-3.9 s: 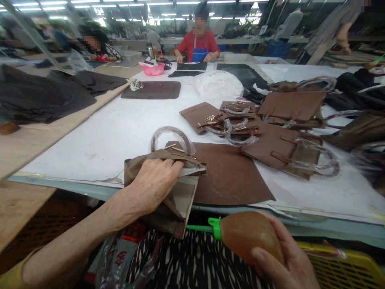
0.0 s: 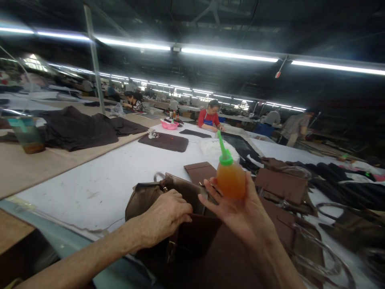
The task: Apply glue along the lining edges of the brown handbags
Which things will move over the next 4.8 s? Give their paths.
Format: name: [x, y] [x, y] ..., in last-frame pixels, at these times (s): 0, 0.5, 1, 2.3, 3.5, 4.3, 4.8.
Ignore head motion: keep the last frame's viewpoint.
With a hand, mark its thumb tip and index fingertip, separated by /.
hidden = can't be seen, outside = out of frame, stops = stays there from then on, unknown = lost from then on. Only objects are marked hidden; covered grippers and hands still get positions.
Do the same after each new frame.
amber glue bottle with green nozzle: [230, 178] [230, 191] [227, 192] [283, 253] [265, 248] [260, 248] [267, 243]
brown handbag with olive lining: [174, 221] [178, 233] hidden [157, 243] [151, 269] [152, 265] [162, 240]
left hand: [191, 217]/[185, 223] [176, 200]/[172, 185] unknown
right hand: [248, 172]/[227, 172] [249, 183]/[225, 181] [245, 185]/[222, 182] [300, 246]/[277, 232] [266, 253]/[274, 232] [262, 253]/[269, 233] [271, 245]/[275, 228]

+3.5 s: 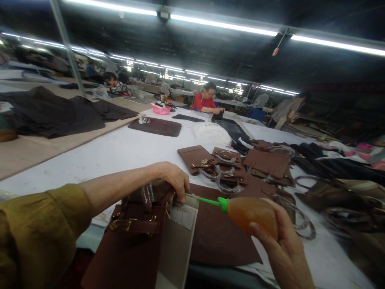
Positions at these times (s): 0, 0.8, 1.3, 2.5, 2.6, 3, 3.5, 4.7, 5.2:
amber glue bottle with green nozzle: [250, 215] [245, 215] [252, 210] [238, 209] [236, 212] [231, 222] [224, 236] [229, 233] [214, 217]
brown handbag with olive lining: [144, 241] [146, 238] [155, 216] [156, 213] [155, 215] [154, 214] [155, 213] [150, 197] [144, 205]
left hand: [185, 205]/[180, 203] [183, 201]/[180, 199] [186, 183]/[186, 182] [187, 186]/[187, 184] [187, 187]/[187, 184] [186, 189]/[186, 185] [185, 189]/[186, 186] [178, 180]/[178, 177] [174, 200]/[176, 193]
right hand: [250, 219]/[259, 201] [247, 219]/[254, 202] [255, 212]/[260, 198] [239, 212]/[247, 198] [237, 216]/[245, 200] [231, 228]/[240, 209] [224, 242]/[232, 223] [236, 233]/[233, 223] [217, 217]/[222, 210]

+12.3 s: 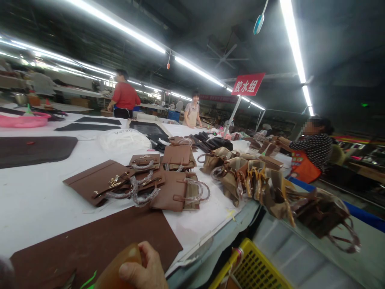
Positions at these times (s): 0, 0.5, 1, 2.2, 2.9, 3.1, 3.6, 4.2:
amber glue bottle with green nozzle: [119, 269] [120, 271] [123, 277] outside outside outside outside outside
right hand: [124, 275]/[129, 254] [123, 266]/[128, 257] [123, 269]/[126, 261] [117, 288]/[124, 269] outside/[123, 285] outside/[125, 281] outside/[121, 286] outside

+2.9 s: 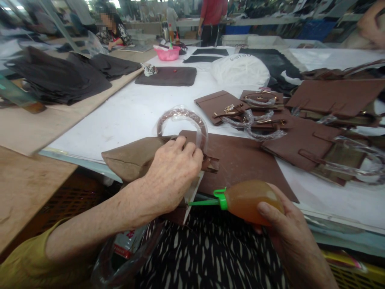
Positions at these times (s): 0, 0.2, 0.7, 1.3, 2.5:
amber glue bottle with green nozzle: [251, 201] [252, 195] [248, 198] [255, 217] [260, 219]
right hand: [257, 200]/[252, 185] [256, 194]/[253, 183] [252, 197]/[251, 184] [262, 213]/[254, 201] [262, 220]/[266, 199]

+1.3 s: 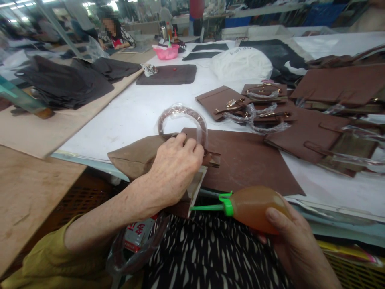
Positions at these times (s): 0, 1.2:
right hand: [264, 205]/[257, 194] [264, 211]/[269, 192]

